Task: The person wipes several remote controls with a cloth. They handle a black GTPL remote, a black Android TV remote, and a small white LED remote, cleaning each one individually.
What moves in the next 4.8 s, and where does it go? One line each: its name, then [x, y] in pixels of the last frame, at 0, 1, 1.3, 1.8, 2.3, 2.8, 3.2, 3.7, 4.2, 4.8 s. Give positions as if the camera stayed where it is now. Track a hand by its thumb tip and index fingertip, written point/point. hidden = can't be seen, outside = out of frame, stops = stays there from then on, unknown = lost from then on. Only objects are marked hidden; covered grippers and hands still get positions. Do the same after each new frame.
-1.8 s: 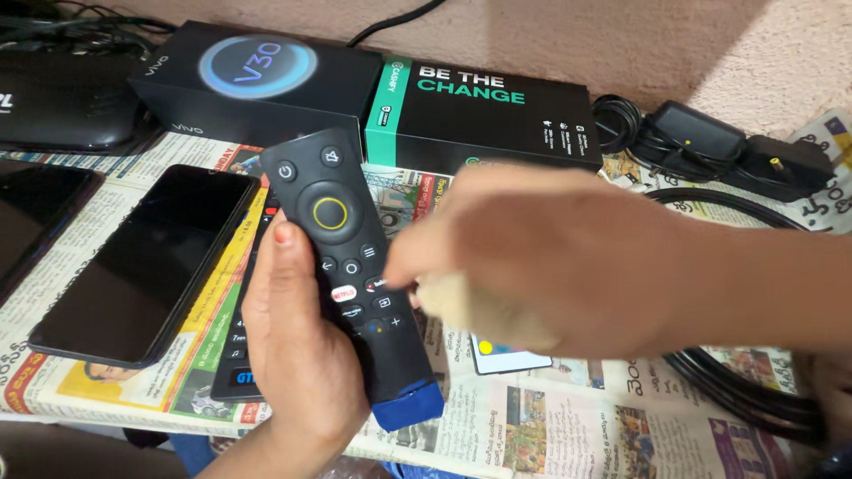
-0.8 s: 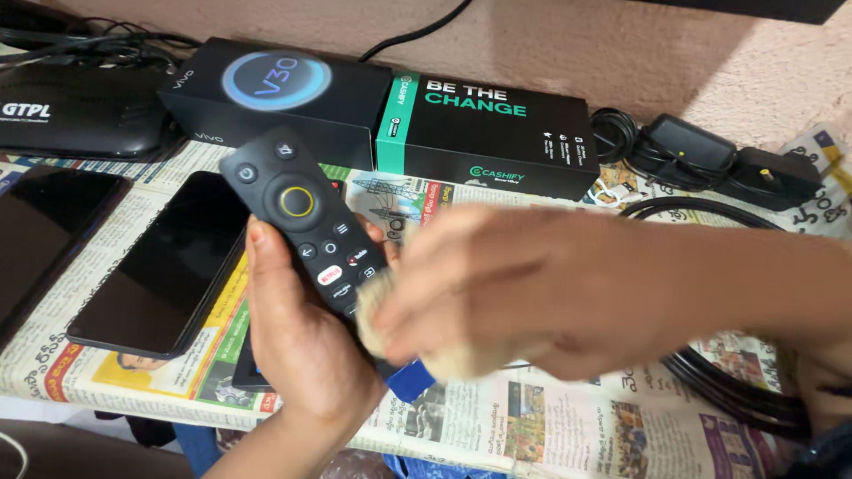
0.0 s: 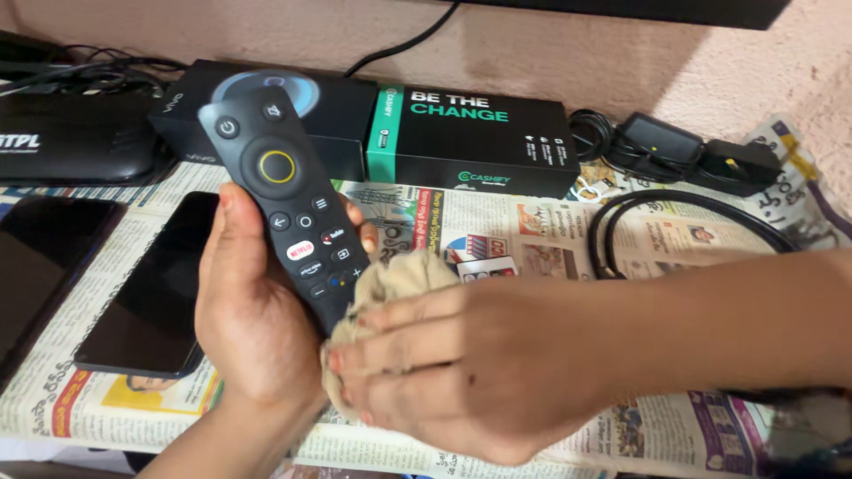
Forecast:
black TV remote with yellow ring and blue tape: [309, 242] [393, 261] [380, 300] [391, 273] [380, 248] [356, 248] [385, 191] [387, 314] [385, 239] [391, 251]
beige cloth: [393, 293] [389, 200] [380, 197] [403, 188] [366, 316] [387, 241] [367, 230] [370, 234] [358, 340] [475, 179]
left hand: [216, 199]/[300, 187] [363, 182]/[401, 168] [369, 199]/[397, 177] [375, 195]/[411, 188] [356, 183]/[403, 189] [341, 177]/[380, 175] [354, 178]/[397, 181] [364, 201]/[403, 173] [349, 181]/[392, 169] [364, 190]/[412, 179]
right hand: [432, 419]/[371, 397] [430, 214]/[382, 181] [382, 268]/[354, 196] [440, 222]/[388, 178] [394, 349]/[356, 347] [422, 251]/[393, 209] [408, 278]/[370, 259] [383, 267]/[401, 210] [367, 424]/[351, 406] [437, 247]/[467, 174]

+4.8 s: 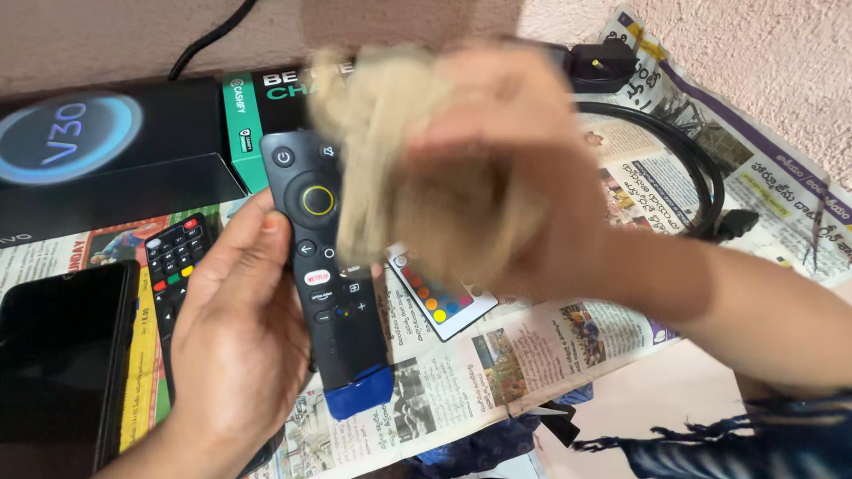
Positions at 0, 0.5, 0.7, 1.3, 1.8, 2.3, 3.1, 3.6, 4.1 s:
black TV remote with yellow ring and blue tape: [330, 279] [343, 331] [321, 234] [352, 315] [348, 294] [344, 349] [338, 295] [308, 194] [347, 293]
beige cloth: [406, 173] [357, 258] [321, 328] [367, 212] [391, 184] [299, 239] [452, 90] [331, 305] [366, 217]
left hand: [272, 223]/[324, 191] [267, 229]/[316, 186] [267, 220]/[314, 174] [228, 227]/[343, 209] [257, 222]/[354, 196] [316, 265]/[335, 218] [365, 275]/[324, 163] [284, 252]/[281, 160] [322, 257]/[312, 169]
right hand: [388, 263]/[396, 171] [367, 296]/[356, 260] [365, 352]/[331, 318] [360, 295]/[337, 241] [401, 213]/[387, 180] [387, 299]/[346, 239] [408, 144]/[440, 34] [372, 380]/[321, 339] [385, 264]/[355, 217]

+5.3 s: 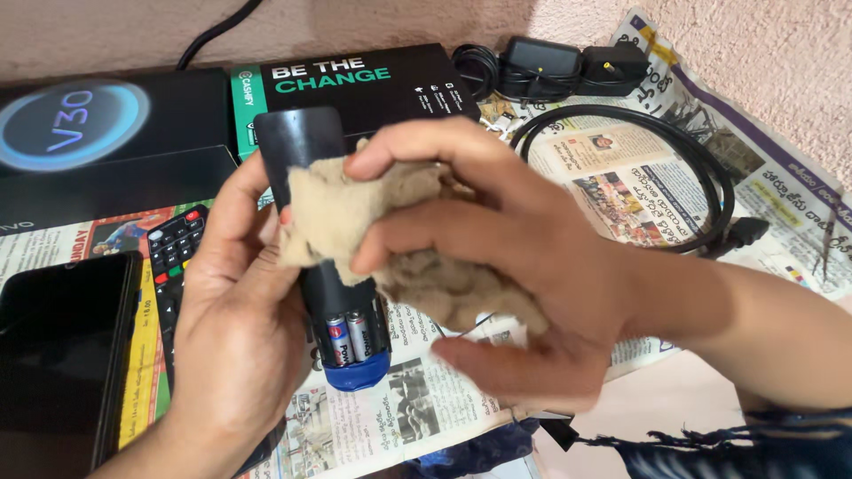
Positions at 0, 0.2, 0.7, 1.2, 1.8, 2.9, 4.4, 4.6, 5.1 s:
black TV remote with yellow ring and blue tape: [333, 282] [321, 201] [324, 187] [340, 265] [353, 272] [360, 247] [297, 253] [293, 247] [296, 244]
beige cloth: [386, 233] [361, 261] [377, 263] [358, 206] [358, 182] [363, 298] [346, 332] [356, 341] [331, 310]
left hand: [297, 219]/[293, 146] [297, 217]/[297, 144] [292, 221]/[299, 143] [309, 228]/[311, 142] [228, 217]/[355, 155] [227, 238]/[348, 165] [263, 215]/[268, 175] [266, 214]/[273, 180] [283, 224]/[285, 193]
right hand: [446, 316]/[390, 253] [404, 317]/[408, 300] [405, 322]/[382, 276] [371, 269]/[338, 229] [393, 255]/[359, 210] [380, 331]/[333, 331] [410, 390]/[358, 360] [400, 390]/[353, 367] [372, 372]/[304, 347]

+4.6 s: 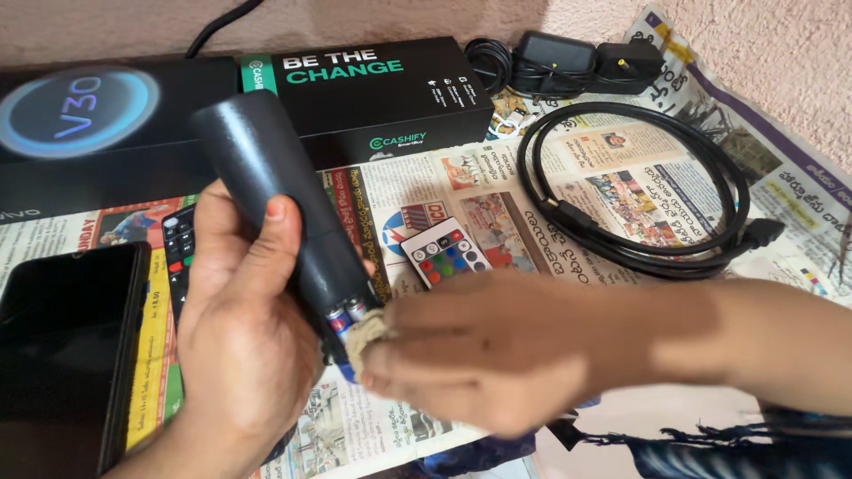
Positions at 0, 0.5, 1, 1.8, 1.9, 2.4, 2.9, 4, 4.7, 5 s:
black TV remote with yellow ring and blue tape: [304, 239] [306, 237] [300, 219] [328, 233] [335, 230] [384, 296] [433, 199] [371, 248] [368, 224] [360, 215]
beige cloth: [367, 335] [343, 303] [347, 296] [349, 305] [353, 283] [385, 210] [411, 224] [463, 144] [476, 130] [438, 198]
left hand: [278, 204]/[283, 171] [294, 215]/[296, 184] [305, 219]/[293, 167] [216, 229]/[342, 180] [236, 235]/[361, 180] [409, 368]/[405, 181] [394, 365]/[426, 214] [378, 365]/[419, 284] [369, 341]/[368, 206] [421, 310]/[321, 154]
right hand: [411, 386]/[365, 362] [385, 366]/[317, 341] [390, 359]/[353, 334] [389, 350]/[348, 340] [393, 327]/[355, 315] [417, 267]/[381, 242] [439, 246]/[402, 252] [464, 191]/[453, 75] [450, 149]/[485, 104] [414, 211]/[405, 154]

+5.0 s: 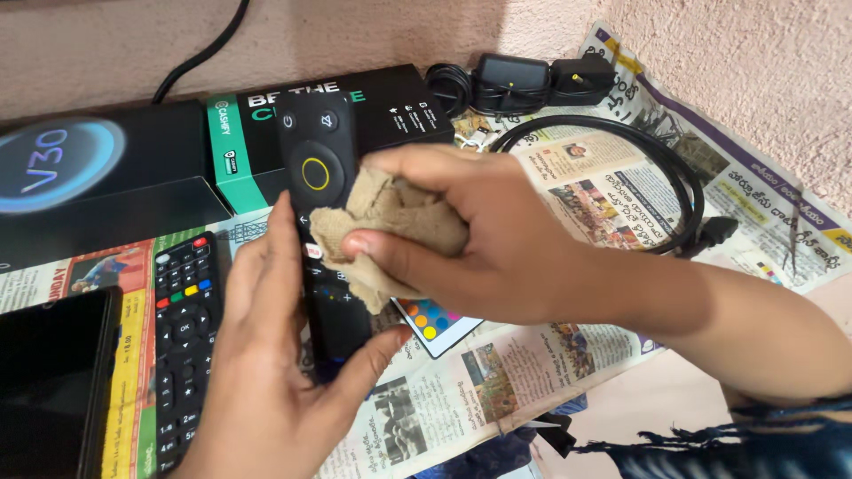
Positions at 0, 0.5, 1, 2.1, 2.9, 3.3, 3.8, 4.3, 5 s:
black TV remote with yellow ring and blue tape: [324, 246] [254, 279] [237, 268] [258, 279] [248, 272] [278, 304] [320, 266] [314, 321] [326, 322]
beige cloth: [393, 226] [398, 224] [292, 374] [385, 322] [422, 315] [444, 247] [295, 293] [363, 286] [422, 238]
left hand: [390, 332]/[281, 192] [346, 303]/[313, 220] [153, 260]/[281, 221] [227, 251]/[302, 223] [271, 351]/[283, 209] [210, 261]/[314, 224] [253, 256]/[331, 236] [253, 258]/[341, 260] [273, 254]/[356, 278]
right hand: [370, 240]/[358, 187] [364, 249]/[384, 194] [335, 388]/[285, 360] [405, 353]/[395, 273] [458, 202]/[457, 222] [443, 186]/[431, 150] [321, 364]/[260, 330] [364, 258]/[344, 196] [389, 194]/[348, 133]

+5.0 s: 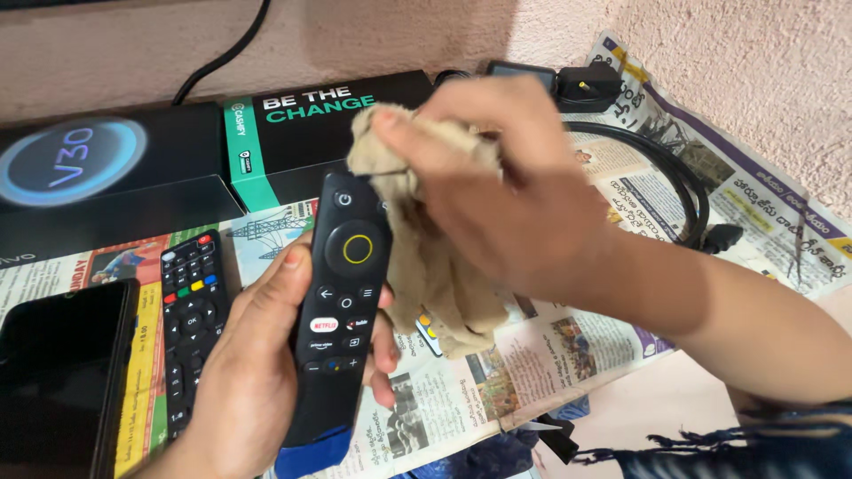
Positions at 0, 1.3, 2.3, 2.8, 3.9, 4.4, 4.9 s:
black TV remote with yellow ring and blue tape: [337, 319] [310, 300] [309, 299] [334, 301] [318, 351] [308, 326] [304, 331]
beige cloth: [433, 239] [389, 305] [425, 330] [524, 386] [505, 339] [510, 332] [426, 419]
black GTPL remote: [192, 335] [192, 335] [192, 335] [192, 335] [205, 361] [216, 360] [214, 361]
left hand: [287, 252]/[366, 277] [246, 235]/[325, 225] [232, 247]/[313, 233] [300, 250]/[323, 219] [295, 471]/[231, 409] outside/[254, 419] [293, 473]/[245, 414]
right hand: [401, 196]/[364, 137] [393, 270]/[357, 244] outside/[426, 458] [486, 378]/[487, 327] outside/[312, 411] [360, 442]/[315, 378] [371, 445]/[306, 350]

